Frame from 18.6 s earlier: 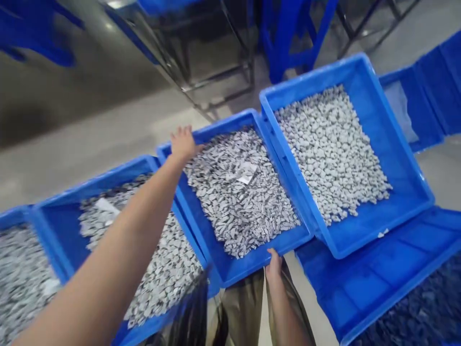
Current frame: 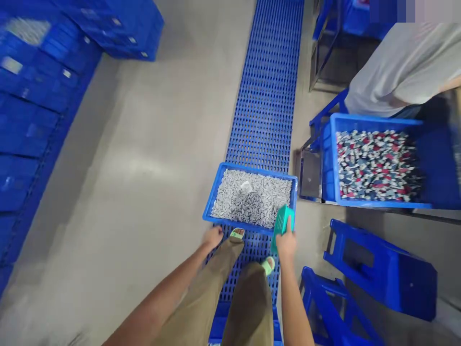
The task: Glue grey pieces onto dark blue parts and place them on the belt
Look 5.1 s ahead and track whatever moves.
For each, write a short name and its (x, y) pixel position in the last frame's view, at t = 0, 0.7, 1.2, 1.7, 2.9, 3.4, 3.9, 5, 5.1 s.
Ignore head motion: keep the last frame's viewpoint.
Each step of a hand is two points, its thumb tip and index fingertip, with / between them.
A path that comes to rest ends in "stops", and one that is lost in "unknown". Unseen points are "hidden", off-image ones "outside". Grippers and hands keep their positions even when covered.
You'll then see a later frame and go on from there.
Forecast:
small green basket: (283, 225) (274, 201) (267, 201) (266, 206) (272, 203) stops
left hand: (227, 230)/(223, 229) (235, 198)/(230, 194) (257, 203)/(252, 196) (270, 210)/(275, 207) (268, 211)/(272, 197) (252, 226)/(260, 214) (254, 225)/(261, 222) (251, 219)/(253, 204) (251, 224)/(257, 208)
right hand: (282, 234)/(294, 222) (278, 215)/(280, 199) (272, 211)/(272, 195) (272, 215)/(276, 201) (267, 217)/(278, 215) (271, 215)/(275, 216) (273, 213)/(276, 210) (255, 221)/(263, 216) (253, 222)/(260, 215)

